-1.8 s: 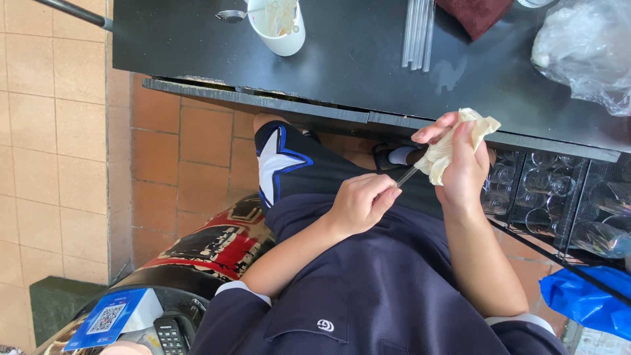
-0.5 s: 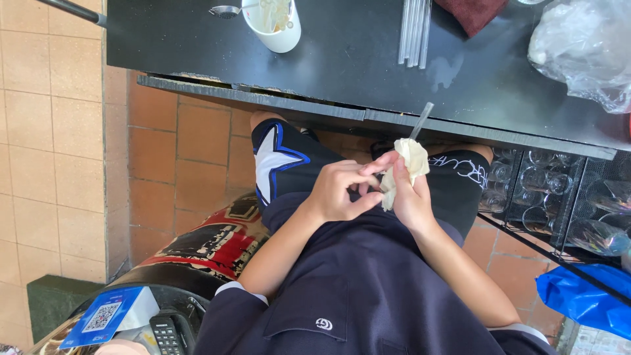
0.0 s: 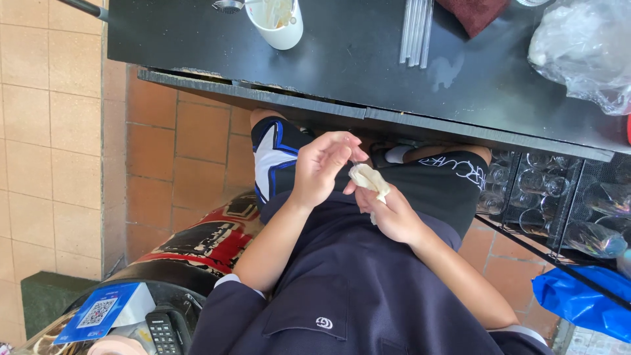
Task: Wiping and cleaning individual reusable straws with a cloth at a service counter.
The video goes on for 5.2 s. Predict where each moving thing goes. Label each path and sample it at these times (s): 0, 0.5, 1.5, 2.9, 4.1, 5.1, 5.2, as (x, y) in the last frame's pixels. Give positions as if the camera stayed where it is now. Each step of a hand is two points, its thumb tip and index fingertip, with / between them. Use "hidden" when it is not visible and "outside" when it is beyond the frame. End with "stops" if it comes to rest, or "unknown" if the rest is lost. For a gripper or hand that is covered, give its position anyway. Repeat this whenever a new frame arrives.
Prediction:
cream wiping cloth: (370, 180) (359, 181) (388, 168) (374, 190) (361, 170) (401, 156) (405, 154)
clear glass straw: (355, 166) (341, 158) (328, 160) (372, 171) (350, 158) (393, 162) (401, 159)
left hand: (346, 148)/(356, 140) (325, 139)/(331, 131) (301, 132)/(309, 125) (371, 168)/(374, 162) (335, 145)/(339, 138) (373, 165)/(375, 172) (382, 176)/(382, 190)
right hand: (364, 186)/(348, 191) (364, 193)/(347, 190) (383, 175)/(365, 161) (381, 169)/(364, 188) (366, 167)/(351, 178) (412, 143)/(392, 138) (417, 142)/(399, 134)

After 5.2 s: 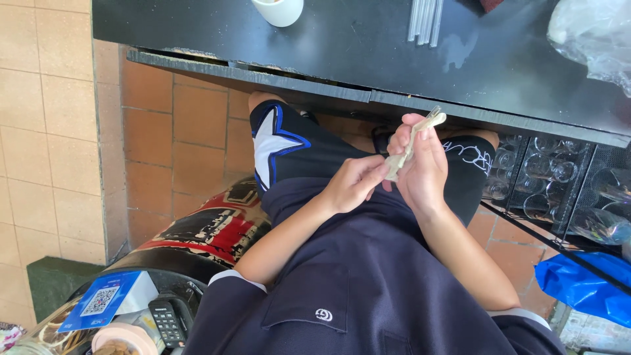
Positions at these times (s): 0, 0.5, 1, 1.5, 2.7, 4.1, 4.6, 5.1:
cream wiping cloth: (412, 143) (440, 138) (441, 140) (418, 137) (463, 126) (504, 121) (491, 131) (492, 127)
clear glass straw: (407, 148) (409, 154) (401, 157) (416, 132) (415, 149) (433, 153) (425, 151) (424, 129)
left hand: (387, 166)/(387, 180) (398, 166)/(388, 185) (391, 166)/(384, 176) (382, 162)/(386, 158) (395, 165)/(386, 171) (404, 172)/(396, 176) (397, 167)/(388, 172) (385, 156)/(381, 170)
right hand: (425, 130)/(406, 121) (478, 100)/(462, 104) (462, 115)/(445, 106) (397, 138)/(381, 133) (463, 117)/(429, 110) (512, 114)/(474, 105) (482, 122)/(446, 111) (474, 121)/(491, 96)

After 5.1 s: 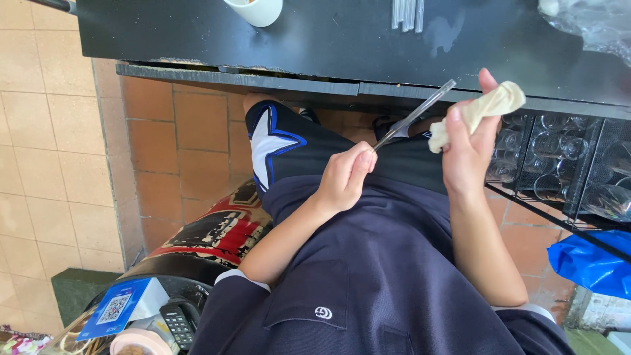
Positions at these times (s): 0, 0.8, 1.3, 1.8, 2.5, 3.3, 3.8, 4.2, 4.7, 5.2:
cream wiping cloth: (478, 111) (392, 138) (463, 107) (411, 138) (440, 128) (415, 125) (477, 114) (401, 159) (400, 145) (384, 144)
clear glass straw: (406, 121) (405, 120) (416, 140) (406, 123) (402, 133) (400, 134) (355, 72) (374, 4) stops
left hand: (368, 152)/(368, 166) (381, 154)/(386, 161) (395, 165)/(389, 175) (384, 159)/(387, 163) (385, 169)/(383, 171) (382, 168)/(379, 178) (352, 116)/(355, 132) (370, 38)/(362, 63) (381, 63)/(368, 79) (359, 154)/(361, 124)
right hand: (459, 107)/(475, 80) (405, 128)/(402, 118) (478, 85)/(453, 90) (415, 114)/(402, 126) (448, 95)/(428, 115) (426, 104)/(406, 112) (503, 92)/(481, 101) (407, 146)/(391, 150) (399, 137)/(411, 132) (373, 158)/(403, 115)

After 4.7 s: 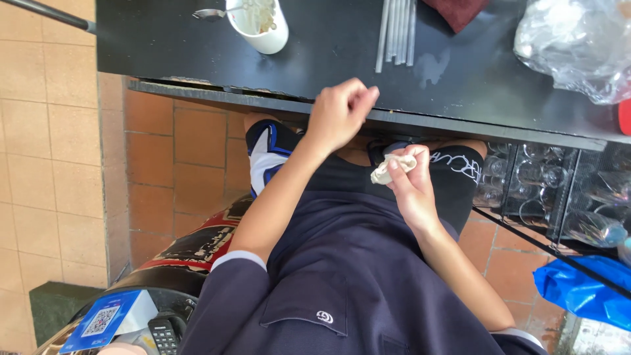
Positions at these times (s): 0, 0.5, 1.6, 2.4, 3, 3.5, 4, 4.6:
cream wiping cloth: (392, 168) (378, 166) (346, 177) (366, 152) (377, 155) (386, 161) (385, 172) (366, 170)
left hand: (377, 93)/(365, 106) (354, 175)/(358, 147) (358, 172)/(349, 180) (359, 155)/(338, 141) (344, 156)/(354, 155) (340, 152)/(347, 154) (375, 177)/(370, 135) (344, 137)/(342, 133)
right hand: (392, 161)/(403, 157) (368, 179)/(396, 141) (364, 190)/(376, 178) (373, 180)/(396, 164) (388, 163)/(395, 149) (398, 153)/(407, 138) (387, 161)/(386, 156) (377, 171)/(366, 178)

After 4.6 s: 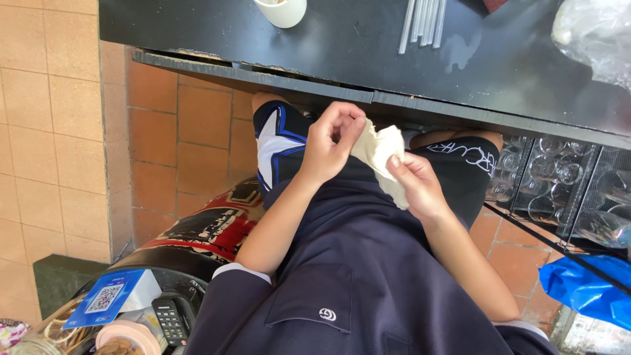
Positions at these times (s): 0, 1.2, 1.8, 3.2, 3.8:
cream wiping cloth: (383, 158) (400, 154) (426, 121) (478, 140) (479, 145)
clear glass straw: hidden outside (416, 123) (439, 156) (441, 156)
left hand: (362, 122)/(360, 118) (189, 7)/(167, 0) (377, 149)/(369, 150) (408, 174)/(403, 169) (406, 173)/(403, 168)
right hand: (394, 160)/(381, 166) (417, 144)/(402, 135) (453, 151)/(428, 115) (461, 129)/(452, 118) (472, 126)/(459, 128)

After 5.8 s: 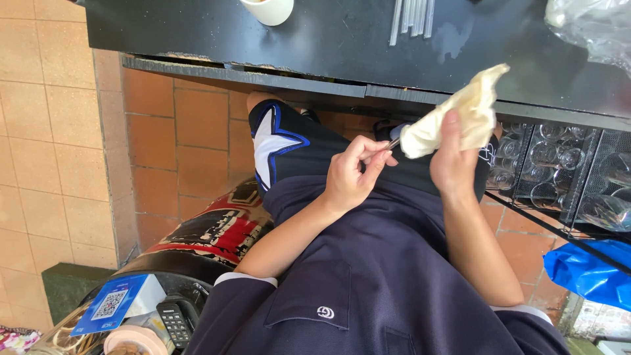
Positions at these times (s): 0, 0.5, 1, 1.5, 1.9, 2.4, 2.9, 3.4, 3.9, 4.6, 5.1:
cream wiping cloth: (456, 118) (483, 104) (464, 114) (434, 130) (469, 114) (461, 115) (424, 130) (463, 120) (456, 120) (426, 125) (463, 107)
left hand: (387, 153)/(384, 147) (388, 155)/(386, 150) (387, 155)/(385, 150) (387, 152)/(382, 148) (388, 157)/(387, 150) (386, 156)/(385, 150) (384, 153)/(379, 147) (383, 154)/(382, 148) (392, 160)/(390, 153) (389, 157)/(382, 153) (396, 163)/(391, 153)
right hand: (454, 115)/(453, 101) (477, 105)/(478, 88) (456, 113)/(442, 110) (432, 126)/(420, 123) (468, 109)/(459, 102) (456, 110)/(444, 107) (413, 132)/(402, 133) (462, 119)/(452, 109) (445, 119)/(434, 113) (414, 127)/(389, 128) (455, 105)/(423, 107)

